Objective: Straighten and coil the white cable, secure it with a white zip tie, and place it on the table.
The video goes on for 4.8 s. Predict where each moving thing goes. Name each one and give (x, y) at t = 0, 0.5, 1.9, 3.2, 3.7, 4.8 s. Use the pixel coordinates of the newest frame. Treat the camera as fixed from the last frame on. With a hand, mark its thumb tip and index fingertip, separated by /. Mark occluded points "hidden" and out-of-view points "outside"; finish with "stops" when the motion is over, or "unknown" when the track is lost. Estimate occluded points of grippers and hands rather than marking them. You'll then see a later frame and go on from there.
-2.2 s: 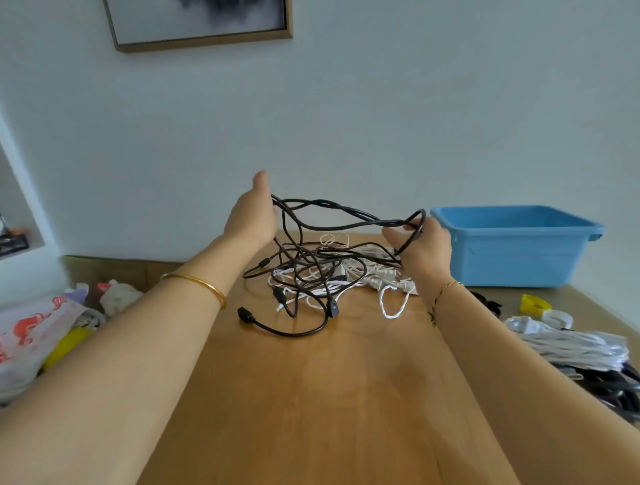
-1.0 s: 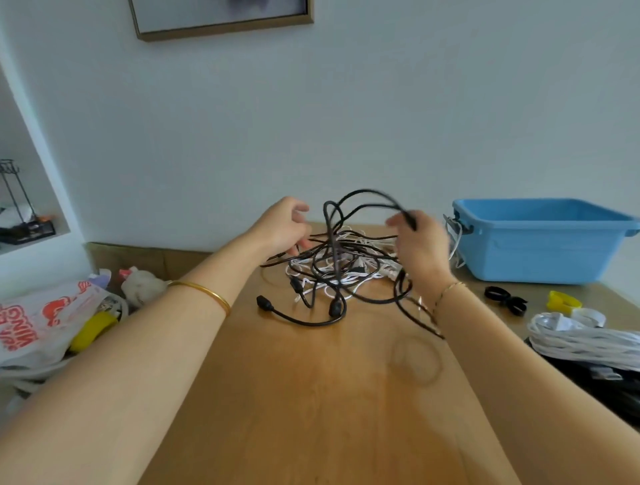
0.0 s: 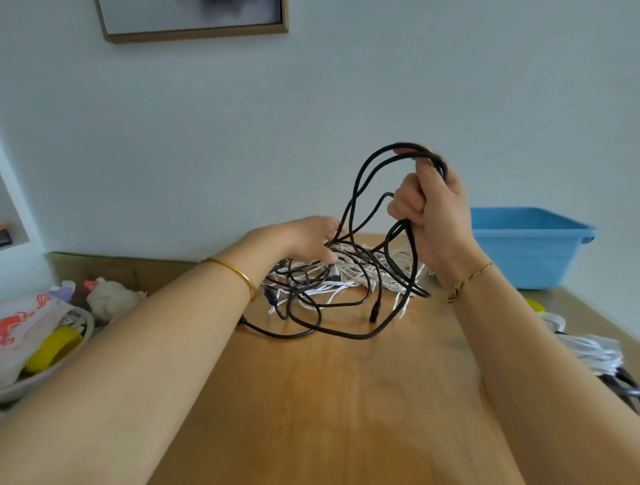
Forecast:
tangled black cable: (360, 245) (358, 245) (322, 257) (312, 273) (314, 306) (334, 314)
white cable with plug: (394, 275) (394, 275) (394, 275) (392, 265) (398, 266) (386, 206)
left hand: (337, 258)/(342, 229) (331, 204)/(339, 203) (301, 174)/(301, 142) (294, 198)/(301, 167) (284, 284)/(316, 241) (379, 172)/(379, 199)
right hand: (414, 161)/(394, 154) (429, 159)/(400, 170) (378, 242)/(367, 226) (393, 231)/(388, 229) (398, 282)/(394, 282) (389, 197)/(370, 174)

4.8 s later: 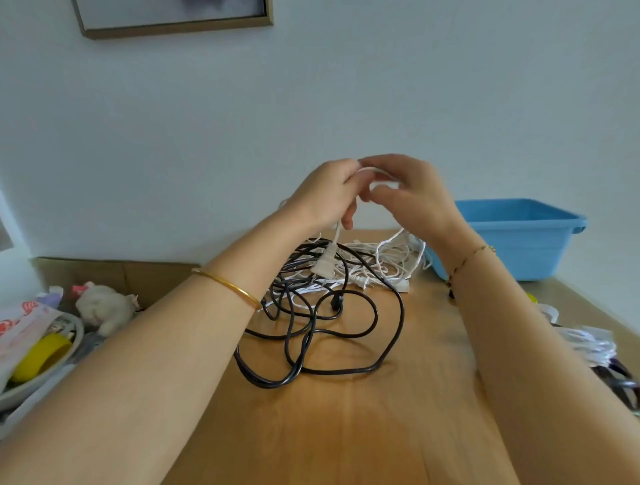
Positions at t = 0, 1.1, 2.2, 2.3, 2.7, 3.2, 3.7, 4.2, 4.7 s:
white cable with plug: (370, 200) (351, 202) (350, 214) (336, 204) (295, 202) (338, 195) (322, 194) (271, 194) (328, 204)
left hand: (367, 166)/(367, 194) (348, 209)/(348, 203) (350, 214)/(362, 234) (344, 198)/(363, 213) (280, 168)/(285, 158) (331, 189)/(341, 163) (327, 172)/(366, 178) (253, 170)/(249, 151) (334, 183)/(362, 197)
right hand: (378, 192)/(358, 168) (401, 170)/(393, 172) (406, 187)/(394, 180) (393, 199)/(389, 197) (330, 243)/(320, 248) (352, 183)/(346, 186) (355, 185)/(344, 188) (323, 240)/(318, 247) (367, 162)/(358, 161)

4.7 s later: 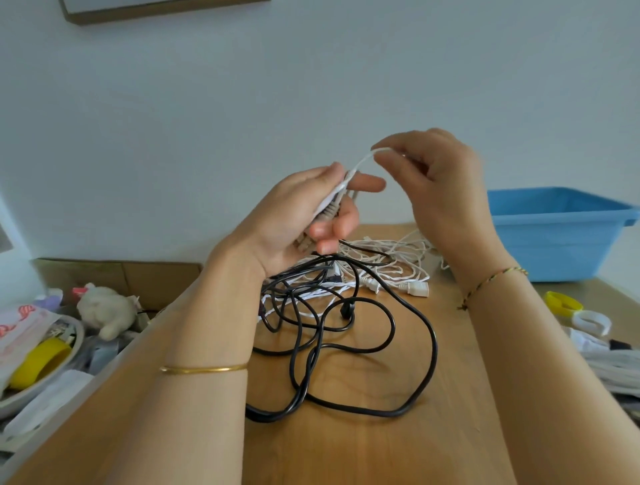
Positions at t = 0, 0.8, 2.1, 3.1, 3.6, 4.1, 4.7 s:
white cable with plug: (335, 197) (293, 193) (338, 191) (323, 185) (322, 206) (307, 201) (301, 186)
left hand: (342, 171)/(377, 188) (268, 164)/(280, 155) (333, 195)/(335, 214) (308, 187)/(319, 210) (324, 209)/(330, 228) (314, 162)/(355, 169) (301, 179)/(314, 197)
right hand: (383, 144)/(371, 143) (325, 269)/(331, 275) (425, 183)/(405, 189) (446, 208)/(438, 192) (367, 184)/(359, 189) (351, 214)/(354, 253) (327, 216)/(331, 227)

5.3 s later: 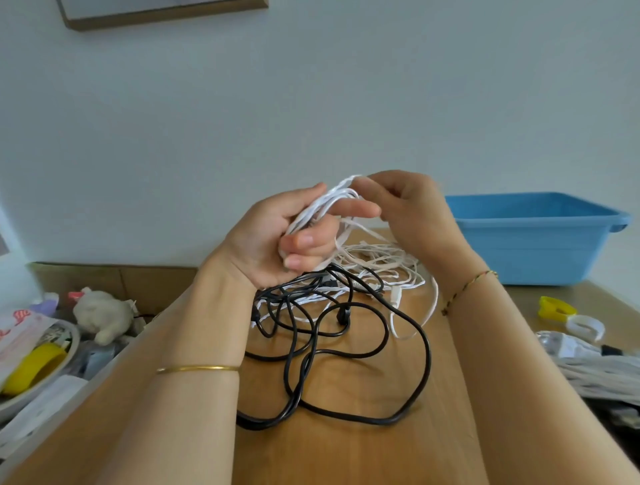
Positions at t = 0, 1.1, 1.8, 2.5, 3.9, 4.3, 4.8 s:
white cable with plug: (320, 212) (329, 204) (262, 183) (307, 217) (217, 204) (231, 213) (291, 208)
left hand: (338, 194)/(386, 219) (334, 185)/(341, 211) (276, 184)/(269, 191) (314, 191)/(349, 216) (179, 182)/(210, 160) (205, 184)/(234, 165) (293, 180)/(326, 187)
right hand: (352, 175)/(353, 206) (349, 169)/(343, 233) (345, 228)/(355, 240) (373, 186)/(355, 190) (333, 228)/(332, 252) (367, 210)/(372, 228) (324, 184)/(330, 200)

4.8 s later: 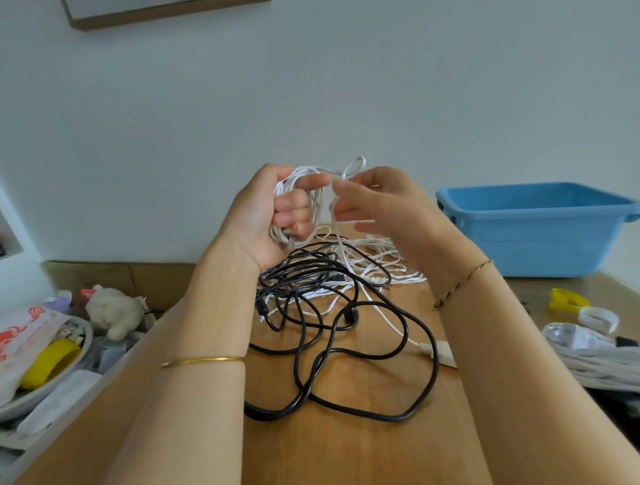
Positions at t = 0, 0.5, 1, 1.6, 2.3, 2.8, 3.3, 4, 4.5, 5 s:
white cable with plug: (298, 202) (318, 219) (354, 224) (320, 224) (278, 184) (309, 195) (323, 209) (317, 201) (328, 244) (343, 240)
left hand: (299, 174)/(332, 179) (331, 187)/(349, 227) (356, 236)/(348, 275) (336, 186)/(355, 227) (252, 158)/(270, 145) (313, 176)/(327, 175) (331, 177)/(380, 188) (308, 179)/(325, 195) (344, 203)/(364, 239) (330, 192)/(367, 217)
right hand: (330, 177)/(337, 194) (380, 156)/(389, 167) (403, 161)/(398, 182) (375, 221)/(347, 210) (332, 235)/(320, 237) (347, 202)/(344, 204) (357, 173)/(349, 186) (335, 258)/(337, 259) (313, 204)/(322, 207) (340, 189)/(349, 209)

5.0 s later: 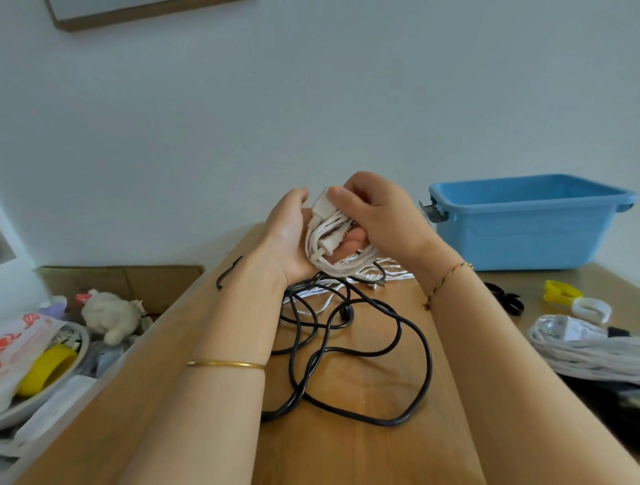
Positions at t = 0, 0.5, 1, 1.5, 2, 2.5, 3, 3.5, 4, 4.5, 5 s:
white cable with plug: (335, 238) (339, 223) (338, 218) (346, 226) (348, 229) (348, 225) (344, 220) (347, 217) (337, 220) (344, 217) (352, 212)
left hand: (320, 190)/(357, 214) (323, 194)/(343, 204) (330, 222)/(338, 217) (344, 223)/(350, 221) (339, 221)/(355, 222) (341, 221)/(361, 213) (347, 242)/(343, 223) (348, 198)/(348, 204) (321, 190)/(318, 184) (349, 214)/(359, 204) (351, 203)/(364, 193)
right hand: (330, 187)/(340, 206) (351, 194)/(350, 208) (347, 184)/(345, 197) (352, 189)/(352, 201) (362, 182)/(363, 202) (367, 176)/(364, 200) (354, 182)/(352, 194) (368, 175)/(363, 190) (352, 184)/(347, 196) (359, 180)/(361, 197) (372, 176)/(372, 193)

